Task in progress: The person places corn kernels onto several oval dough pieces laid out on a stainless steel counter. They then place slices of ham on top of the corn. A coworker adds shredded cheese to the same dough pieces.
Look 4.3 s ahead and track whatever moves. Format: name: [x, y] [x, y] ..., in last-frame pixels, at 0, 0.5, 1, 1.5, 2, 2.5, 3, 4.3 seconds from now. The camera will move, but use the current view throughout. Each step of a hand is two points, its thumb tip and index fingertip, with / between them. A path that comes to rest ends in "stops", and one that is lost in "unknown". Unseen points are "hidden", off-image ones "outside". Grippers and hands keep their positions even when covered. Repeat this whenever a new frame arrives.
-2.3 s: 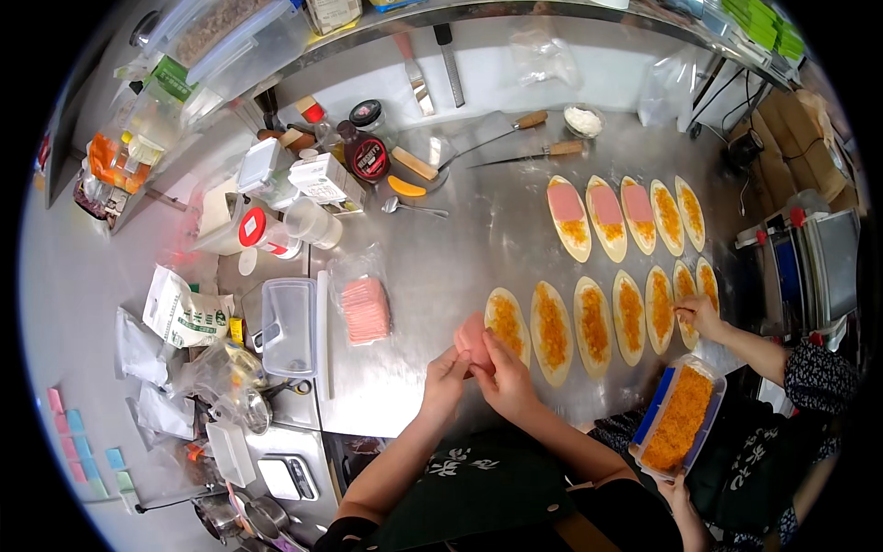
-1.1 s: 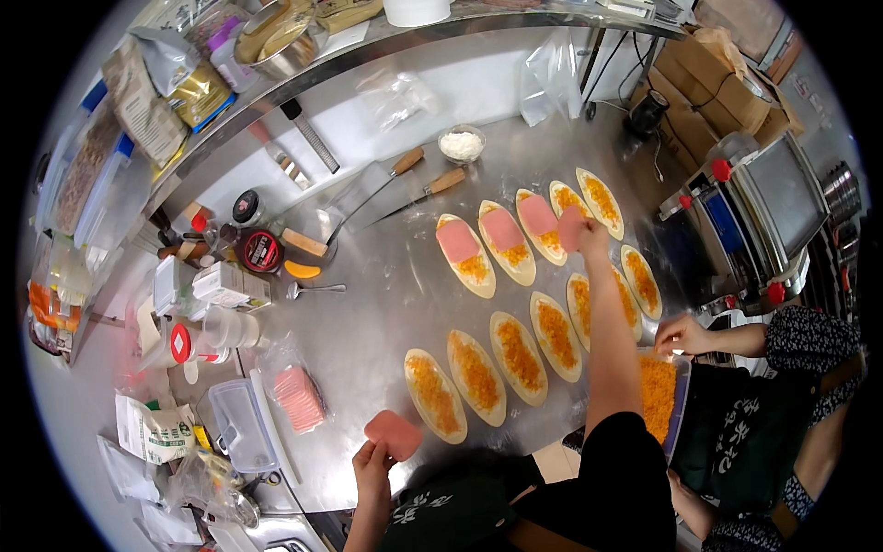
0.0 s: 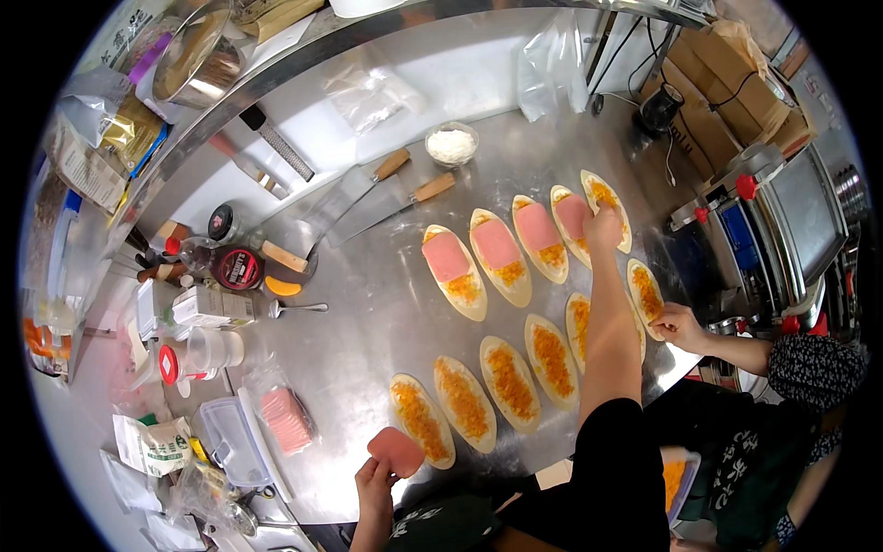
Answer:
pink ham slice: [396, 451] [398, 388] [584, 263] [606, 196] stops
clear plastic pack of sliced ham: [286, 415] [286, 415] [286, 415] [286, 415] [286, 415] [286, 415] [292, 407] [319, 425]
left hand: [385, 455]/[392, 449] [384, 408]/[389, 391] [399, 446]/[399, 435] [389, 452]/[392, 446] [385, 453]/[389, 448] [319, 472]/[313, 464] [295, 414]/[274, 405] [301, 418]/[306, 422]
right hand: [589, 208]/[599, 203] [416, 394]/[412, 386] [588, 272]/[584, 269] [613, 194]/[613, 193] [620, 205]/[630, 201] [557, 314]/[560, 306] [480, 472]/[481, 467] [577, 464]/[577, 457]

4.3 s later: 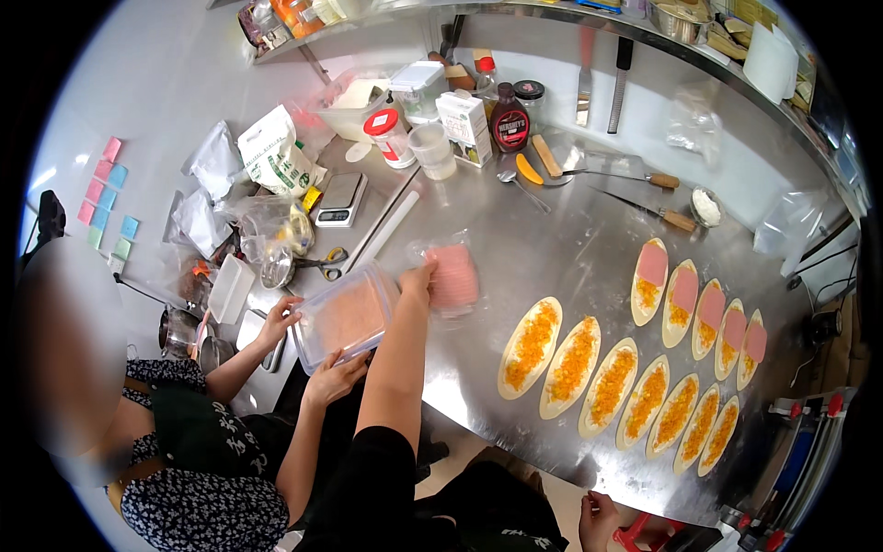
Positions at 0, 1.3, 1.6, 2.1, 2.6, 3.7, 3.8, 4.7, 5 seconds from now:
clear plastic pack of sliced ham: [450, 275] [616, 502] [596, 528] outside outside outside [581, 548] outside [621, 549]
left hand: [436, 259]/[432, 266] [553, 543]/[578, 489] [558, 536]/[567, 486] [542, 543]/[543, 503] [539, 537]/[538, 508] [560, 526]/[560, 506] [561, 523]/[562, 505] [584, 529]/[588, 509] [592, 528]/[596, 507]
right hand: [581, 494]/[585, 490] [607, 493]/[611, 469] outside/[663, 522] [671, 525]/[657, 521] [609, 528]/[609, 513] [617, 534]/[603, 527] [620, 531]/[608, 523] [646, 544]/[639, 536] [647, 545]/[645, 531]

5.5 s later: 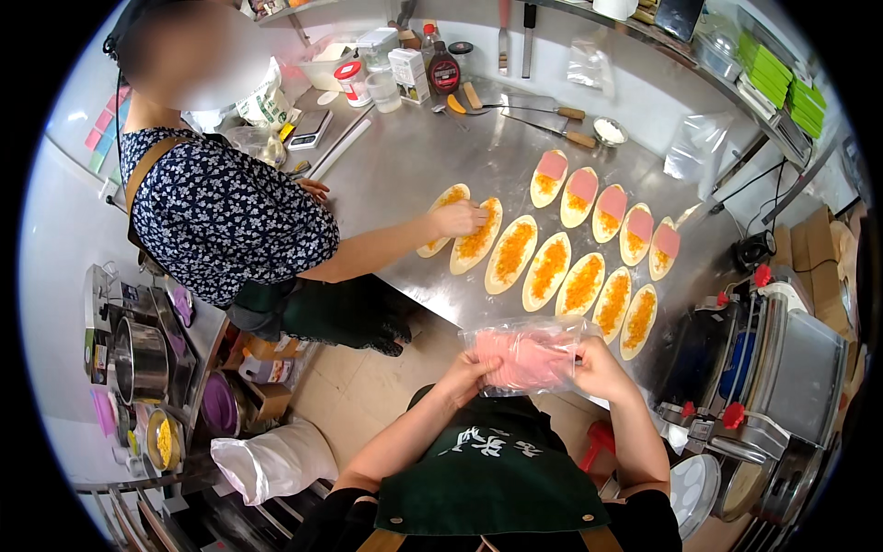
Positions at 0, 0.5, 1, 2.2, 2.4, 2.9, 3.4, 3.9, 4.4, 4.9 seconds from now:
clear plastic pack of sliced ham: [524, 357] [529, 360] [510, 347] [706, 231] [704, 232] stops
stack of ham slices: hidden [560, 355] [660, 395] [651, 396] [665, 386] [660, 337] [587, 303] [552, 295] [536, 299] [512, 297]
left hand: [499, 359]/[505, 347] [493, 359]/[504, 346] [478, 348]/[502, 331] [695, 234]/[694, 233] [694, 235]/[693, 235] [651, 294]/[658, 315] [570, 292]/[578, 291] [536, 289]/[545, 284] [528, 296]/[531, 286] [505, 299]/[509, 286]
right hand: [558, 366]/[546, 355] [582, 363]/[576, 352] [680, 413]/[672, 400] [659, 390]/[649, 393] [674, 383]/[664, 387] [672, 338]/[668, 332] [601, 297]/[603, 288] [567, 283]/[561, 274] [554, 287]/[555, 273] [529, 279]/[529, 270]

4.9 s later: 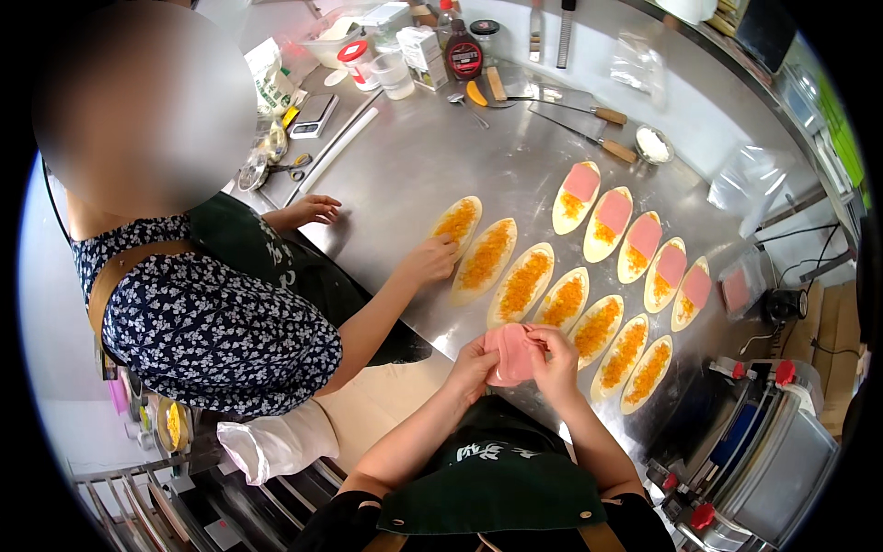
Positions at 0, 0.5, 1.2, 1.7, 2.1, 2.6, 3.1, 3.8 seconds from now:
stack of ham slices: [510, 353] [484, 347] [461, 339] [419, 381] [407, 381] [418, 374] [460, 350] [442, 380]
pink ham slice: hidden hidden [483, 324] [470, 233] [449, 223] [451, 216] [444, 208] [444, 208]
left hand: [504, 351]/[511, 334] [475, 344]/[475, 334] [463, 338]/[454, 332] [417, 378]/[411, 377] [406, 377]/[401, 378] [420, 372]/[413, 365] [443, 346]/[452, 338] [427, 366]/[437, 360]
right hand: [531, 341]/[532, 332] [504, 342]/[508, 329] [505, 319]/[501, 318] [490, 235]/[490, 230] [473, 228]/[471, 223] [482, 227]/[488, 217] [470, 339]/[472, 333] [503, 271]/[507, 269]

